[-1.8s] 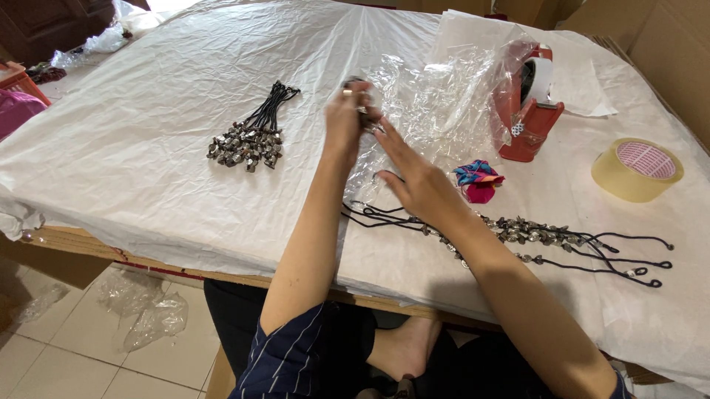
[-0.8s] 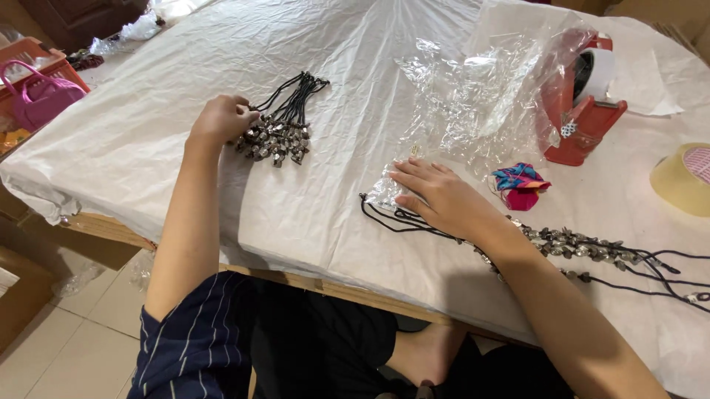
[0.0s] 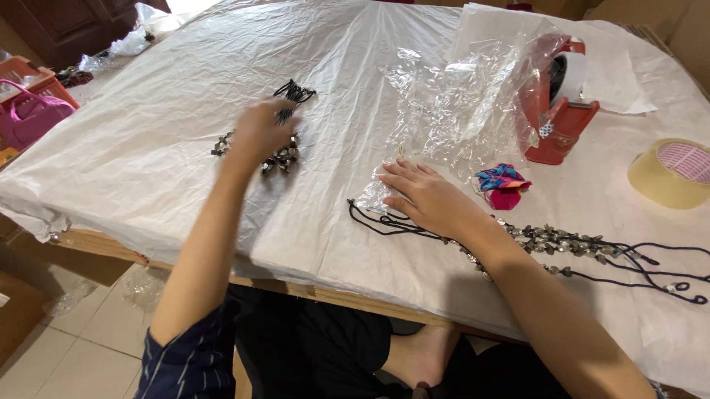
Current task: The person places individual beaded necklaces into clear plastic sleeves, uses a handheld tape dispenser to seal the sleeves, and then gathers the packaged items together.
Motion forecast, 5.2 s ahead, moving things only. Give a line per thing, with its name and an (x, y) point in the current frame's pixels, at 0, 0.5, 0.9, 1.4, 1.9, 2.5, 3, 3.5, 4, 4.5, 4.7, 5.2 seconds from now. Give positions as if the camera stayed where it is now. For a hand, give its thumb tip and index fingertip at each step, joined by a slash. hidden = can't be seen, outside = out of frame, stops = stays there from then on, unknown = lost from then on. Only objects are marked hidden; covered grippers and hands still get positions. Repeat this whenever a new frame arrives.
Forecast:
pile of clear plastic sleeves: (460, 109) (464, 106) (466, 98) (464, 94) (461, 94) (465, 90) (464, 91) (461, 92) stops
left hand: (298, 119)/(297, 105) (401, 157)/(395, 126) (389, 128)/(388, 106) (400, 86)/(399, 69) (415, 123)/(412, 110) (421, 114)/(418, 107) (434, 124)/(426, 110) (436, 125)/(428, 104) (437, 126)/(436, 107) (439, 127)/(440, 108) stops
right hand: (383, 200)/(378, 176) (425, 168)/(424, 162) (453, 150)/(450, 143) (446, 173)/(444, 139) (467, 130)/(467, 128) (451, 138)/(452, 132) (455, 153)/(468, 124) (441, 144)/(456, 123) (477, 136)/(483, 121) (477, 127)/(486, 115) (497, 98)/(506, 84) (471, 112)/(476, 104)

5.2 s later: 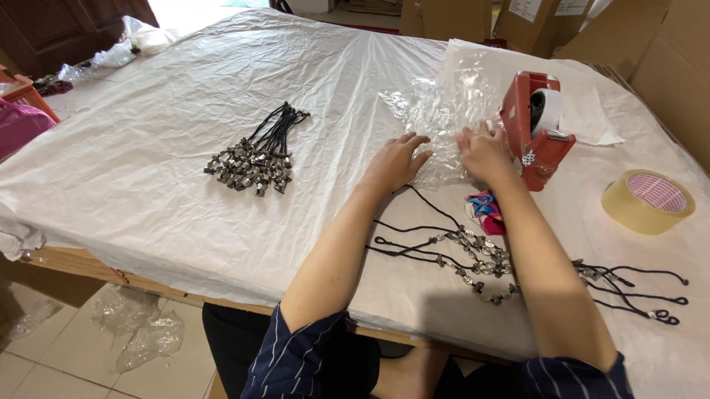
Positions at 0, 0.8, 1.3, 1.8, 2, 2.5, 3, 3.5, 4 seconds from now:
pile of clear plastic sleeves: (444, 122) (452, 134) (452, 134) (452, 134) (447, 140) (446, 139) (446, 133) (450, 132) (443, 135)
pink and blue patterned cloth: (485, 212) (510, 214) (532, 187) (510, 185) (518, 177) (535, 160) (502, 147) (498, 154) (494, 162)
beaded necklace with black cord: (477, 238) (477, 238) (496, 252) (488, 247) stops
left hand: (429, 153)/(430, 140) (464, 189)/(468, 184) (456, 227)/(463, 220) (388, 166)/(379, 143) (379, 177)/(376, 153) (395, 133)/(376, 125) (418, 161)/(404, 136) (411, 162)/(405, 143) (396, 135)/(391, 116)
right hand: (456, 141)/(459, 132) (497, 217)/(483, 203) (525, 170)/(511, 180) (469, 201)/(465, 161) (465, 189)/(461, 170) (512, 149)/(525, 142) (502, 150)/(503, 143) (502, 153)/(509, 144) (480, 149)/(483, 141)

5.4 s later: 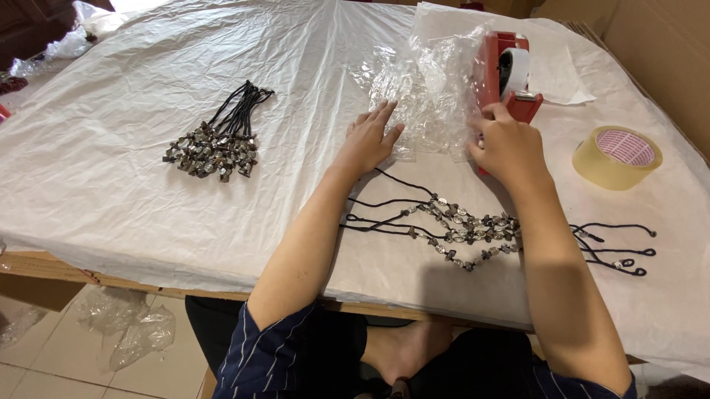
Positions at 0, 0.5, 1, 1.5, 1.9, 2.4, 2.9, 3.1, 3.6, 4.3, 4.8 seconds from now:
pile of clear plastic sleeves: (424, 98) (421, 86) (415, 86) (415, 87) (444, 83) stops
pink and blue patterned cloth: (479, 153) (432, 138) (440, 149) (451, 163) (478, 211) (512, 180) (496, 203) (507, 210) (530, 218) (485, 197) (455, 205)
beaded necklace with black cord: (468, 216) (468, 216) (468, 216) (468, 216) (458, 219) (497, 169) (459, 175) (457, 180) (460, 174) (333, 159) (339, 159)
left hand: (403, 127)/(395, 103) (390, 122)/(394, 110) (388, 133)/(395, 122) (388, 127)/(391, 113) (419, 152)/(421, 152) (412, 163)/(426, 151) (399, 83)/(406, 69) (370, 62)/(375, 50) (350, 56)/(354, 41) (338, 48)/(342, 34) (336, 48)/(342, 33)
right hand: (470, 143)/(472, 128) (418, 109)/(416, 99) (455, 133)/(442, 106) (423, 139)/(425, 135) (443, 214)/(446, 207) (485, 164)/(493, 154) (466, 200)/(469, 189) (467, 219)/(476, 212) (494, 230)/(483, 198) (447, 183)/(447, 172) (422, 203)/(421, 202)

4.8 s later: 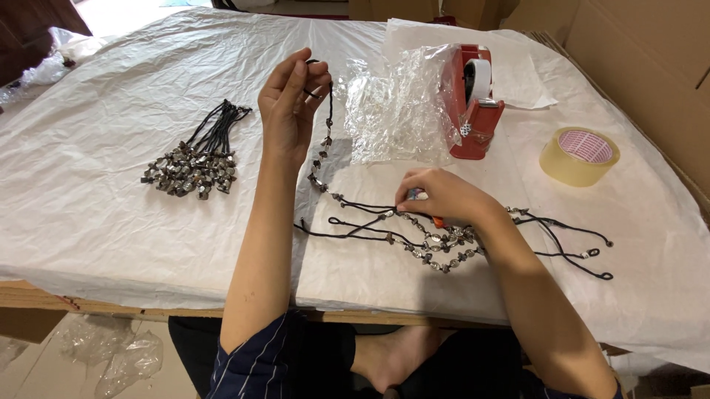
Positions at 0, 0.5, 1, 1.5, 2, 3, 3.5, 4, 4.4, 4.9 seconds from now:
pink and blue patterned cloth: (430, 211) (501, 167) (482, 142) (433, 134) (430, 136) (414, 136) (438, 124) (415, 147) (469, 114) (420, 137)
beaded necklace with black cord: (315, 172) (359, 163) (433, 177) (422, 172) (417, 172) (418, 172) (424, 172) (418, 172) (431, 172) (419, 170)
left hand: (302, 66)/(308, 52) (300, 64)/(302, 49) (369, 113)/(375, 104) (383, 129)/(409, 108) (402, 124)/(405, 108) (399, 118)/(397, 106) (399, 128)/(399, 122) (402, 129)/(402, 123) (398, 123)/(399, 117) (412, 137)/(414, 134)
right hand: (398, 210)/(398, 209) (483, 149)/(480, 144) (484, 136)/(501, 119) (436, 149)/(436, 109) (418, 140)/(431, 111) (413, 129)/(412, 118) (440, 114)/(440, 105) (405, 140)/(407, 123) (478, 96)/(482, 86) (409, 130)/(411, 118)

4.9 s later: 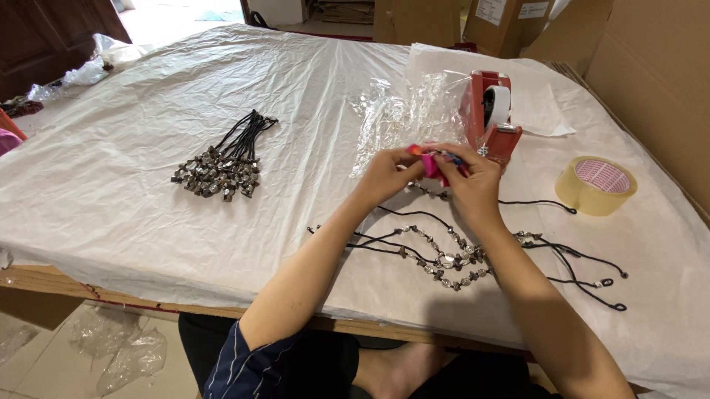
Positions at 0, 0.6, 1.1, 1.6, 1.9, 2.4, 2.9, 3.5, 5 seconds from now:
pink and blue patterned cloth: (438, 163) (437, 174) (432, 181) (412, 195) (421, 185) (434, 179) (436, 188) (447, 172) (437, 178)
beaded necklace with black cord: (435, 194) (436, 195) (441, 207) (431, 202) (440, 198) (443, 194) (423, 182) (434, 179) (440, 191)
left hand: (430, 162)/(431, 160) (435, 157)/(435, 148) (370, 103)/(373, 104) (358, 101)/(357, 104) (367, 104)/(362, 107) (350, 98)/(346, 102) (326, 95)/(325, 101) (422, 182)/(422, 166) (424, 169)/(428, 162)
right hand: (428, 156)/(430, 144) (435, 160)/(432, 155) (427, 175)/(423, 165) (409, 207)/(401, 184) (418, 176)/(421, 192) (427, 170)/(432, 189) (430, 201)/(428, 180) (442, 170)/(437, 163) (441, 156)/(434, 165)

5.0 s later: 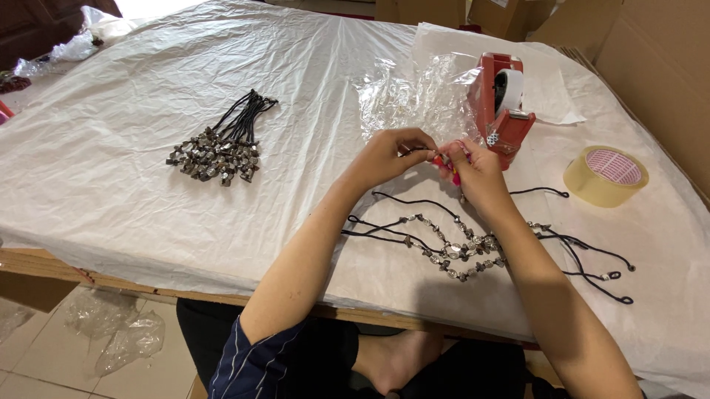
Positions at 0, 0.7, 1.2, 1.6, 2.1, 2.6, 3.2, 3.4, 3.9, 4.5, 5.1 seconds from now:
pink and blue patterned cloth: (446, 164) (469, 151) (462, 147) (464, 134) (437, 153) (454, 133) (446, 156) (456, 148) (443, 149) (442, 162) (464, 144)
beaded necklace with black cord: (449, 177) (439, 183) (439, 181) (440, 182) (435, 181) (441, 181) (445, 189) (433, 182) (426, 178) (450, 186) (450, 177)
left hand: (434, 154)/(438, 147) (419, 136)/(431, 131) (432, 146)/(436, 134) (430, 145)/(436, 137) (432, 158)/(440, 149) (430, 145)/(436, 130) (436, 145)/(437, 142) (430, 137)/(431, 131) (427, 140)/(428, 129) (433, 148)/(431, 132) (422, 153)/(426, 133)
right hand: (452, 141)/(444, 150) (473, 131)/(471, 123) (457, 146)/(455, 127) (459, 145)/(469, 115) (430, 153)/(436, 148) (465, 135)/(452, 144) (429, 155)/(439, 173) (465, 129)/(455, 163) (443, 153)/(437, 128) (453, 138)/(442, 171) (452, 146)/(457, 139)

